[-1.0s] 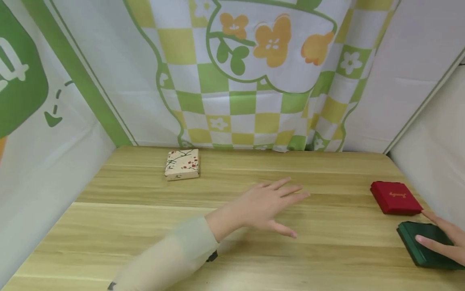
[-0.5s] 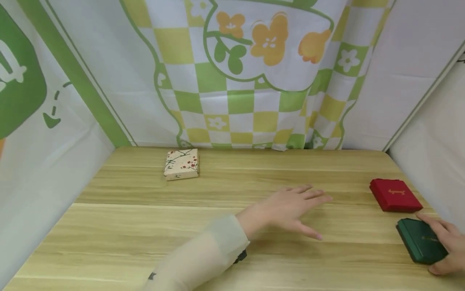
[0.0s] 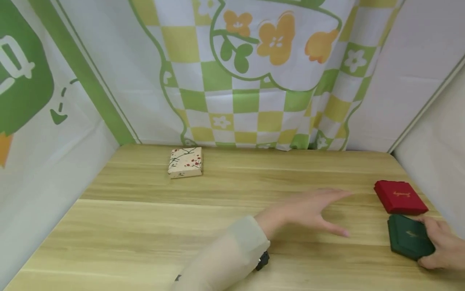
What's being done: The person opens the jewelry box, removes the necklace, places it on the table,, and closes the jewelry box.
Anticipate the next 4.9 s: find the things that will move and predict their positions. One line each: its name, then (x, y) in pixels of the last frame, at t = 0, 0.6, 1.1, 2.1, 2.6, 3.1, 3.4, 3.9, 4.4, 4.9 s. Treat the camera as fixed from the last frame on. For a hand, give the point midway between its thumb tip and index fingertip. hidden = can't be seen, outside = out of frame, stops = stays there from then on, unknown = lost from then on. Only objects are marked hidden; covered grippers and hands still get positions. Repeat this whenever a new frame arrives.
green jewelry box lid: hidden (382, 219) (360, 206) (303, 193) (273, 193) (266, 186) (266, 185) stops
left hand: (342, 211) (357, 214) (341, 208) (283, 194) (256, 193) (246, 188) (244, 187) stops

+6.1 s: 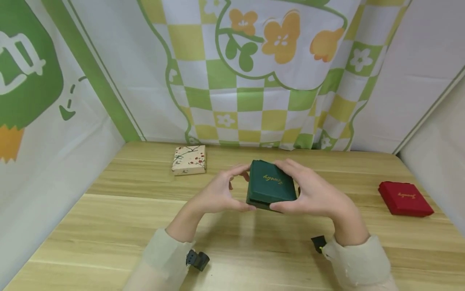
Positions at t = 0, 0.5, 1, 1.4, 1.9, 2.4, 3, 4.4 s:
green jewelry box lid: (272, 181) (272, 180) (279, 173) (292, 168) (315, 188) (342, 223) (363, 242) (370, 240)
dark green jewelry box base: (264, 205) (265, 204) (265, 195) (261, 179) (255, 179) (257, 180) (248, 178) (261, 176)
black foam insert: hidden hidden (261, 193) (258, 176) (255, 177) (257, 179) (248, 176) (261, 174)
thin silver necklace: hidden hidden (268, 193) (261, 181) (255, 182) (257, 183) (248, 180) (260, 178)
left hand: (251, 186) (251, 184) (247, 183) (240, 175) (234, 177) (235, 177) (228, 175) (240, 174)
right hand: (263, 183) (263, 182) (270, 176) (281, 171) (302, 188) (331, 222) (351, 241) (265, 166)

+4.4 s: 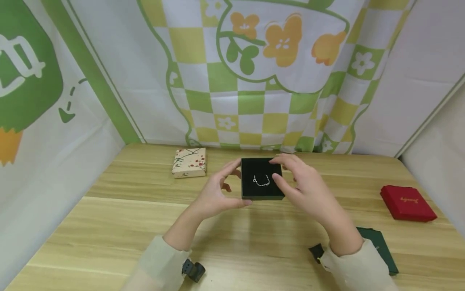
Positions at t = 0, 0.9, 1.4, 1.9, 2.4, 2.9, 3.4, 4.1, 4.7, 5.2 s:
dark green jewelry box base: (262, 179) (266, 188) (262, 192) (264, 194) (265, 196) (263, 196) (262, 202) (265, 211) (261, 212) (249, 222)
black foam insert: (262, 178) (265, 186) (263, 191) (264, 194) (264, 196) (263, 196) (262, 195) (267, 187) (277, 182) (290, 179)
thin silver necklace: (261, 182) (267, 191) (264, 196) (267, 200) (266, 203) (264, 202) (264, 202) (267, 192) (277, 189) (291, 185)
left hand: (241, 177) (246, 185) (246, 189) (247, 192) (248, 193) (246, 192) (247, 194) (247, 197) (246, 206) (236, 215)
right hand: (266, 170) (269, 184) (265, 186) (268, 187) (269, 187) (266, 185) (265, 183) (270, 174) (281, 168) (296, 166)

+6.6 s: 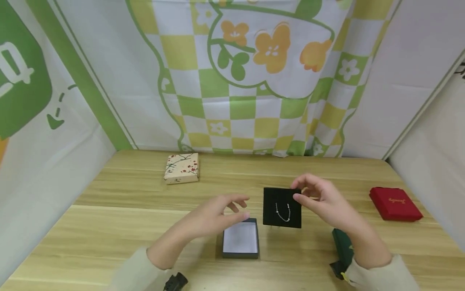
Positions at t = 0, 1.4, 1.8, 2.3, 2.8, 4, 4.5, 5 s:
black foam insert: (282, 208) (273, 206) stops
thin silver necklace: (283, 213) (274, 212) (272, 211) (268, 206) (268, 204) (271, 202) stops
left hand: (243, 205) (256, 199) stops
right hand: (284, 192) (269, 212) (264, 214) (261, 208) (262, 206) (267, 202) stops

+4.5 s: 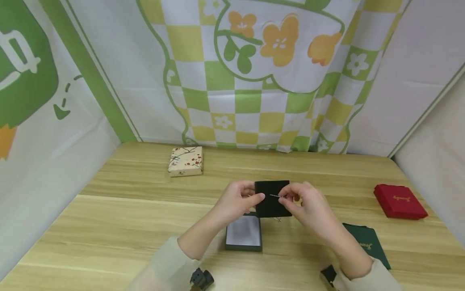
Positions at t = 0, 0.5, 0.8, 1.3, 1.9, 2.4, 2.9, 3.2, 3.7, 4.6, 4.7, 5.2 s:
black foam insert: (273, 199) (273, 199) (274, 201) (274, 204) (273, 207) (273, 206) (272, 209) (272, 209) (271, 210) (267, 206) (266, 206) (263, 204)
thin silver necklace: (275, 196) (275, 194) (275, 195) (278, 195) (282, 194) (284, 192) (282, 197) (288, 193) (299, 189) (310, 183) (310, 182) (321, 178)
left hand: (258, 193) (258, 193) (258, 195) (253, 200) (250, 201) (250, 201) (249, 204) (248, 203) (248, 203) (244, 200) stops
right hand: (272, 198) (273, 196) (274, 193) (277, 188) (283, 184) (288, 180) (281, 186) (297, 179) (313, 170) (335, 160) (337, 160) (357, 155)

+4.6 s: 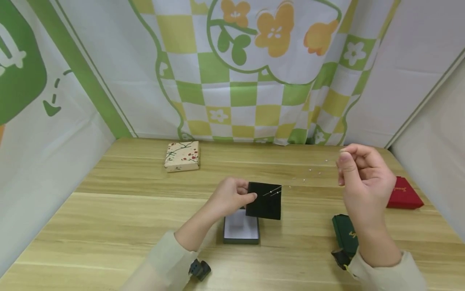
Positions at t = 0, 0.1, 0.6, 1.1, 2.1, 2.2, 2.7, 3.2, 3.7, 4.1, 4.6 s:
black foam insert: (264, 200) (263, 200) (260, 198) (260, 197) (254, 185) (254, 184) (252, 183) (250, 182) (251, 186) stops
thin silver necklace: (307, 176) (307, 175) (318, 171) (350, 165) hidden hidden hidden (279, 156) (294, 155) (303, 157) (302, 163)
left hand: (241, 194) (241, 194) (240, 193) (239, 192) (236, 182) (236, 181) (234, 180) (231, 180) (231, 182) stops
right hand: (332, 152) (334, 152) (354, 147) (347, 144) (288, 119) (284, 116) (277, 108) (282, 114) (299, 120) (311, 125) (322, 132)

